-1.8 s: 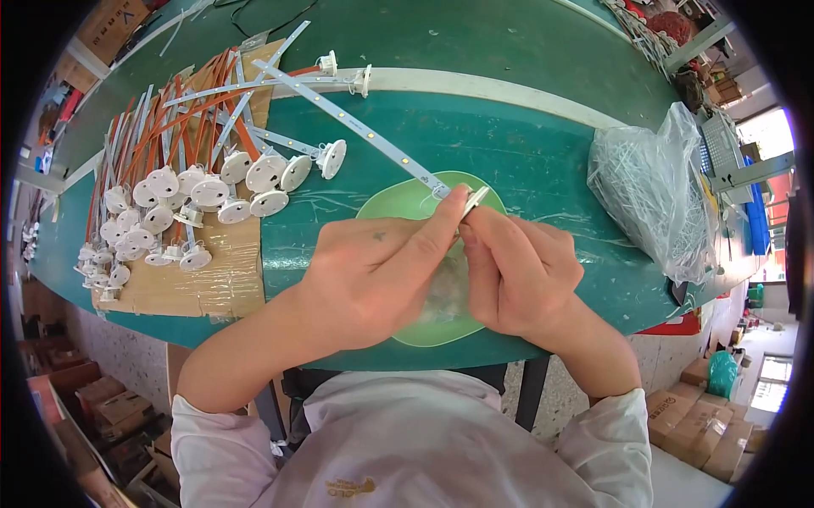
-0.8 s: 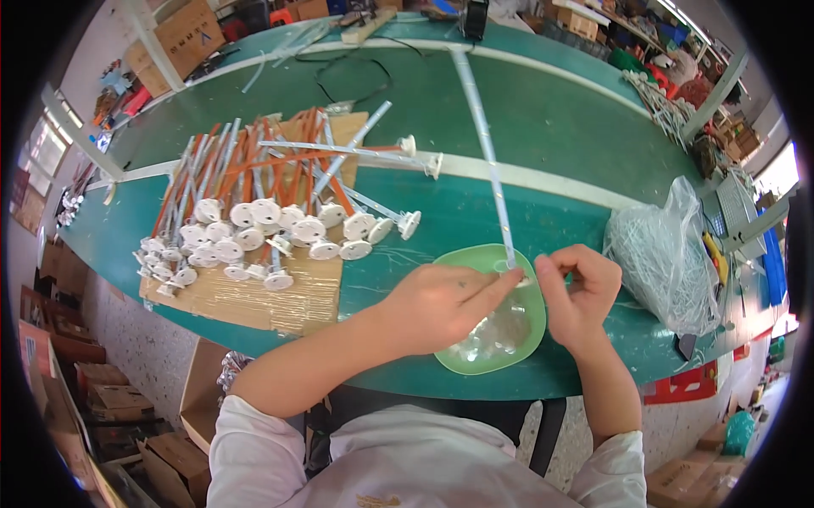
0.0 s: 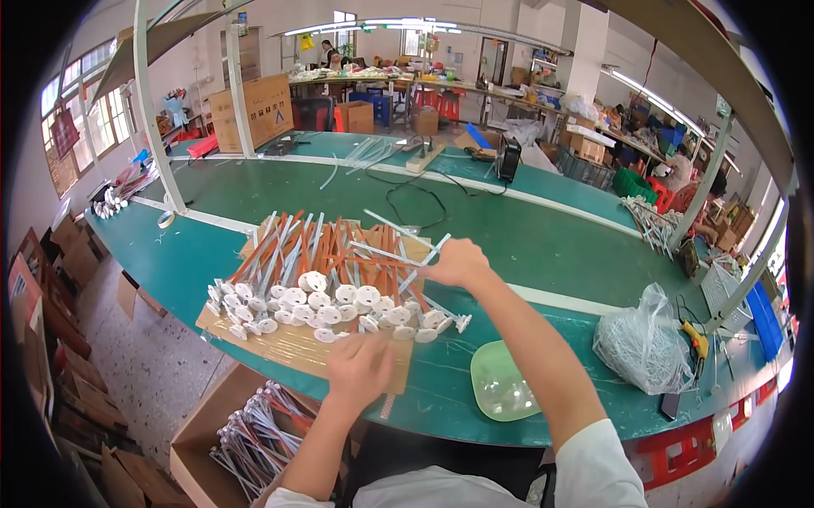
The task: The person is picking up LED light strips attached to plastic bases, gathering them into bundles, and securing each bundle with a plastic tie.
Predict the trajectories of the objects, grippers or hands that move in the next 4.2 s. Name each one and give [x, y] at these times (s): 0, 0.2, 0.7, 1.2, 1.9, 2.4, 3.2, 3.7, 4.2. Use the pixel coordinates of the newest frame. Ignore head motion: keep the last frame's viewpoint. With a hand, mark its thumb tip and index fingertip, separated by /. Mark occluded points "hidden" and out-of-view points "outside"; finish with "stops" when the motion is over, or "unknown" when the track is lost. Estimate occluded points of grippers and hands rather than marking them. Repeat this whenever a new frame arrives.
bundle of LED strips with white bases: [417, 263] [409, 260] [428, 231] [445, 195] [552, 199] [580, 251] [638, 260] [647, 293] [638, 309]
left hand: [393, 349]/[390, 340] [382, 348]/[379, 342] [389, 353]/[386, 343] [378, 349]/[375, 331] [379, 353]/[375, 331] [404, 304]/[399, 275] [566, 273]/[568, 263] outside/[626, 498] [313, 365]/[309, 349]
right hand: [425, 274]/[443, 261] [406, 281]/[430, 267] [423, 247]/[438, 248] [438, 200]/[447, 210] [542, 188]/[542, 195] [580, 234]/[580, 230] [609, 240]/[614, 233] [689, 246]/[679, 253] [689, 258]/[680, 257]

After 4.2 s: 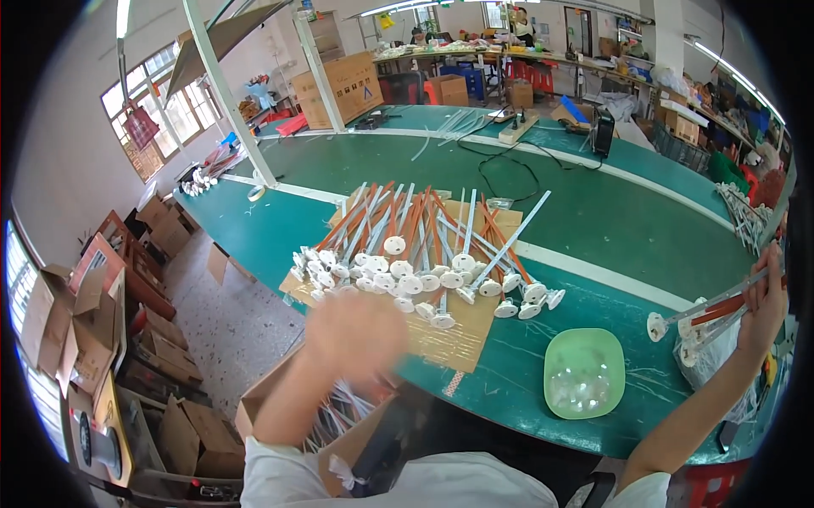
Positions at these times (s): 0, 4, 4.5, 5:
small handful of LED strips: hidden [290, 194] [324, 214] [301, 143]
left hand: [377, 340]/[375, 323] [292, 213]/[288, 216] [319, 232]/[310, 222] [321, 152]/[318, 152]

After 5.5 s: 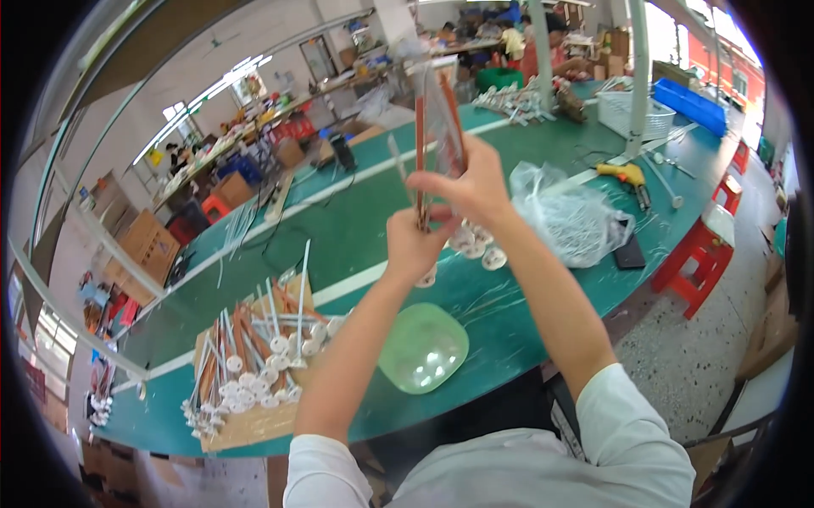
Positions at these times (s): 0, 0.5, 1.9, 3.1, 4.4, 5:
bundle of LED strips with white bases: [455, 171] [459, 208] [621, 248] [522, 401] stops
left hand: [452, 222]/[447, 216] [471, 221]/[464, 193] [695, 232]/[652, 160] [521, 419]/[525, 413] [519, 411]/[527, 424] [522, 411]/[529, 424]
right hand: [417, 181]/[435, 145] [430, 179]/[447, 167] [575, 253]/[571, 224] [496, 408]/[505, 396] [567, 235]/[561, 222] [590, 192]/[587, 187]

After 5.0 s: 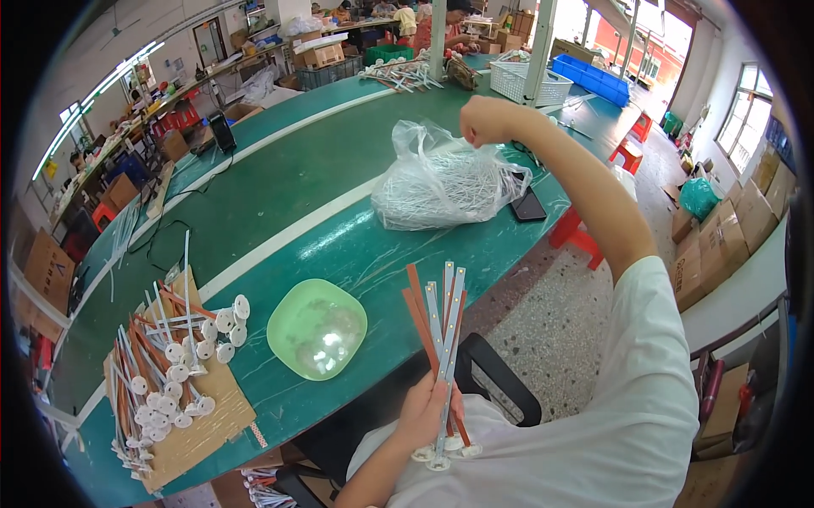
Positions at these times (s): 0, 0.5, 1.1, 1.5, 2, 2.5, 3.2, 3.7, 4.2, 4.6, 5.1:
bundle of LED strips with white bases: [443, 362] [441, 368] [452, 366] [428, 378] [415, 375] [420, 379] [430, 377] [432, 377] [419, 377] [420, 371] [425, 370]
white plastic tie: [466, 144] [464, 342] [440, 394] [423, 395] [424, 385] [423, 385] [431, 388] [435, 388] [423, 389] [426, 387] [430, 386]
left hand: [443, 378]/[454, 390] [440, 392]/[420, 351] [455, 398]/[455, 382] [450, 402]/[438, 379] [411, 385]/[428, 384] [424, 381]/[427, 385] [426, 387]/[438, 391] [430, 386]/[441, 392] [415, 387]/[427, 391] stops
right hand: [481, 147]/[477, 143] [469, 346]/[464, 343] [467, 406]/[443, 401] [441, 392]/[430, 389] [427, 387]/[428, 380] [430, 394]/[434, 396] [458, 388]/[439, 381] [476, 389]/[447, 384] [450, 389]/[435, 381] [437, 375]/[436, 399] [436, 396]/[432, 393]

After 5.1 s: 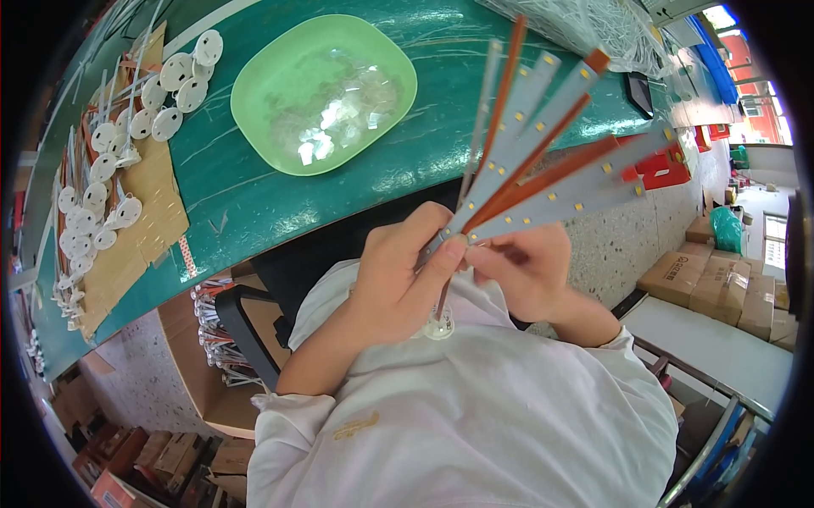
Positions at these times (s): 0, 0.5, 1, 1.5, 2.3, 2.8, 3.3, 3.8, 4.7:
bundle of LED strips with white bases: [471, 213] [462, 220] [463, 214] [478, 241] [148, 465] [229, 402] [236, 380] [256, 385] [234, 389]
left hand: [456, 239]/[454, 242] [458, 258]/[449, 227] [459, 258]/[450, 225] [475, 282]/[479, 231] [136, 460]/[132, 458] [225, 398]/[227, 403] [235, 383]/[232, 376] [255, 382]/[256, 383] [229, 370]/[228, 367]
right hand: [469, 260]/[464, 252] [485, 238]/[484, 232] [483, 235]/[469, 230] [502, 251]/[504, 252] [182, 259]/[163, 252] [191, 229]/[166, 224] [203, 215]/[174, 206] [221, 216]/[174, 207] [223, 286]/[178, 259]

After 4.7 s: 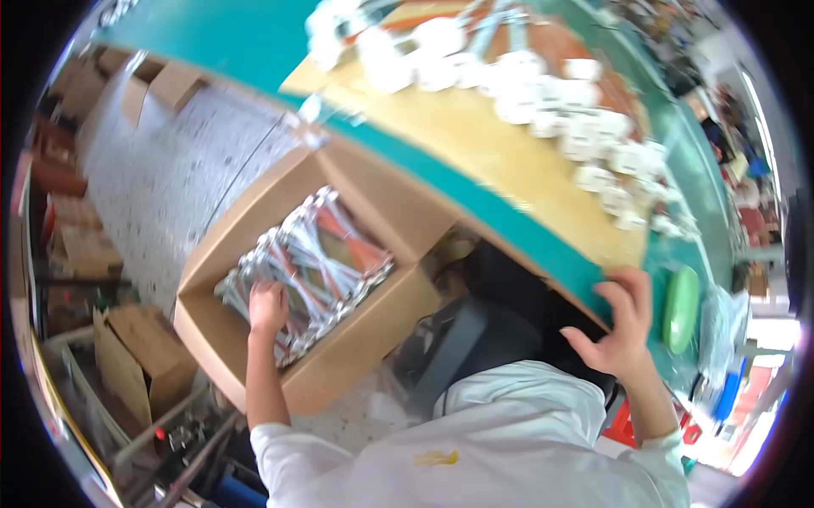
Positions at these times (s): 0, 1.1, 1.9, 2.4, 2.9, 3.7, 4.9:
second bundle of LED strips with white bases: hidden outside hidden hidden [777, 328] [757, 325] [764, 319]
left hand: [283, 294]/[283, 290] [382, 6]/outside unknown
right hand: [574, 326]/[604, 286] [694, 363]/[694, 366] [738, 337]/[743, 339] unknown

